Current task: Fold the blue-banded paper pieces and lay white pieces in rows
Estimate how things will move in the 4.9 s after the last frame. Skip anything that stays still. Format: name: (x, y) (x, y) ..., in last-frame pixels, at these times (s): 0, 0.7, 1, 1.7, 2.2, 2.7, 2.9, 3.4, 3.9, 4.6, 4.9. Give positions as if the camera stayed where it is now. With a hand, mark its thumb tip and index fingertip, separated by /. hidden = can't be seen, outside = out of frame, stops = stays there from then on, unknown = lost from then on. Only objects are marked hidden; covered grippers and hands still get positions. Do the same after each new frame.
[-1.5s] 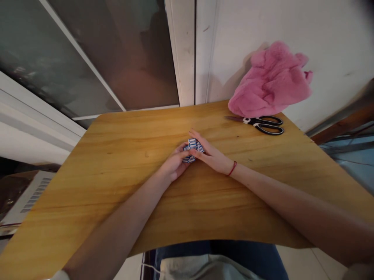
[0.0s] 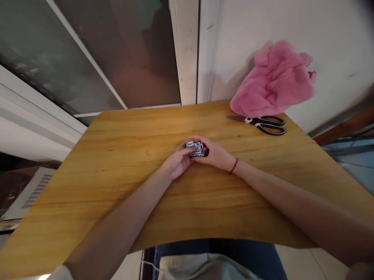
bunch of blue-banded paper pieces: (196, 149) (196, 145) (195, 142) (190, 140) (197, 142) (196, 142) (195, 143) (195, 142) (194, 145) (202, 150) (202, 148)
left hand: (197, 148)/(197, 141) (192, 146)/(194, 139) (190, 143)/(192, 136) (187, 142)/(187, 135) (189, 140)/(196, 139) (189, 141)/(195, 139) (189, 141)/(193, 139) (188, 143)/(192, 137) (189, 139)/(197, 138) (204, 151)/(206, 143) (203, 149)/(205, 146)
right hand: (193, 159)/(188, 138) (194, 151)/(192, 141) (196, 147)/(193, 138) (202, 138)/(202, 129) (195, 147)/(194, 134) (196, 146)/(196, 133) (196, 146)/(196, 137) (205, 135)/(207, 129) (194, 151)/(192, 139) (198, 141)/(197, 140) (203, 135)/(200, 135)

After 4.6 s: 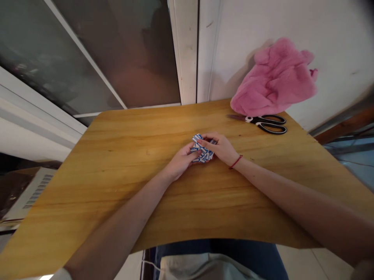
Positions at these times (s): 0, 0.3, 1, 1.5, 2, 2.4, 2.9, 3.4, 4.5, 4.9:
bunch of blue-banded paper pieces: (202, 150) (202, 148) (192, 148) (193, 146) (195, 146) (197, 147) (194, 147) (194, 147) (200, 146) (201, 140)
left hand: (204, 151)/(206, 143) (203, 149)/(206, 146) (189, 141)/(195, 141) (192, 143)/(194, 139) (196, 145)/(197, 139) (200, 149)/(200, 141) (194, 145)/(195, 139) (195, 146)/(197, 140) (192, 144)/(197, 142) (188, 142)/(193, 139)
right hand: (198, 141)/(197, 140) (203, 134)/(200, 135) (201, 144)/(189, 146) (202, 142)/(190, 139) (205, 134)/(200, 129) (206, 133)/(205, 130) (201, 137)/(200, 131) (190, 157)/(186, 136) (194, 150)/(191, 141) (198, 143)/(197, 135)

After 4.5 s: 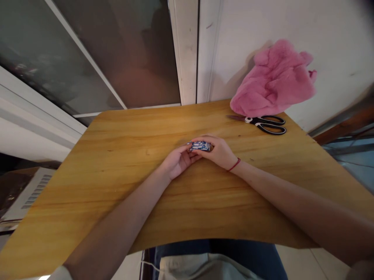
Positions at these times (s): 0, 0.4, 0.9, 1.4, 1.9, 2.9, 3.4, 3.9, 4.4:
bunch of blue-banded paper pieces: (200, 146) (201, 140) (199, 144) (197, 143) (196, 145) (197, 143) (196, 145) (195, 143) (193, 147)
left hand: (193, 144)/(197, 142) (188, 142)/(193, 140) (188, 142)/(193, 141) (185, 140)/(192, 139) (186, 141)/(191, 137) (185, 141)/(192, 136) (186, 142)/(193, 136) (187, 143)/(192, 135) (191, 147)/(193, 136)
right hand: (194, 150)/(192, 141) (199, 143)/(197, 135) (196, 149)/(192, 137) (195, 151)/(191, 137) (195, 149)/(193, 136) (195, 149)/(193, 135) (195, 149)/(193, 134) (200, 141)/(201, 131) (203, 138)/(204, 127)

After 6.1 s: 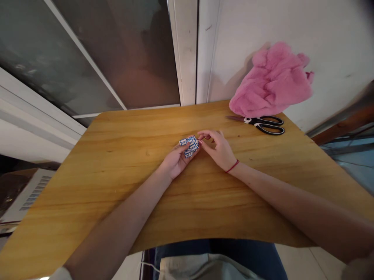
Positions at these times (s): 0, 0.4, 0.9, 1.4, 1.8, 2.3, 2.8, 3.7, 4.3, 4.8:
left hand: (191, 143)/(193, 135) (191, 145)/(194, 137) (190, 143)/(196, 138) (197, 148)/(199, 141) (196, 147)/(190, 136) (193, 149)/(192, 145) stops
right hand: (201, 141)/(197, 135) (202, 138)/(202, 132) (197, 146)/(196, 139) (189, 161)/(189, 133) (195, 148)/(195, 141) (198, 146)/(195, 143) stops

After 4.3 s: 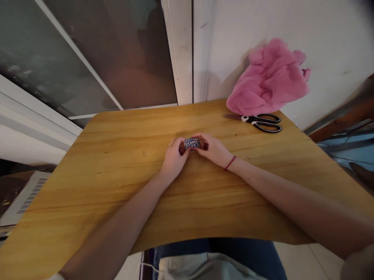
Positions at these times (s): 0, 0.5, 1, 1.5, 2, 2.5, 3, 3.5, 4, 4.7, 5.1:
left hand: (189, 148)/(189, 145) (190, 148)/(190, 143) (189, 145)/(190, 144) (185, 142)/(184, 144) (186, 145)/(190, 137) (188, 146)/(193, 140) (192, 149)/(190, 136) (192, 149)/(195, 136) stops
right hand: (196, 149)/(192, 140) (196, 147)/(192, 140) (196, 143)/(194, 143) (197, 141)/(195, 142) (195, 148)/(193, 143) (196, 144)/(194, 142) (196, 145)/(193, 144) (193, 144)/(191, 145) (197, 140)/(196, 142) (202, 138)/(201, 141) (201, 139)/(198, 141)

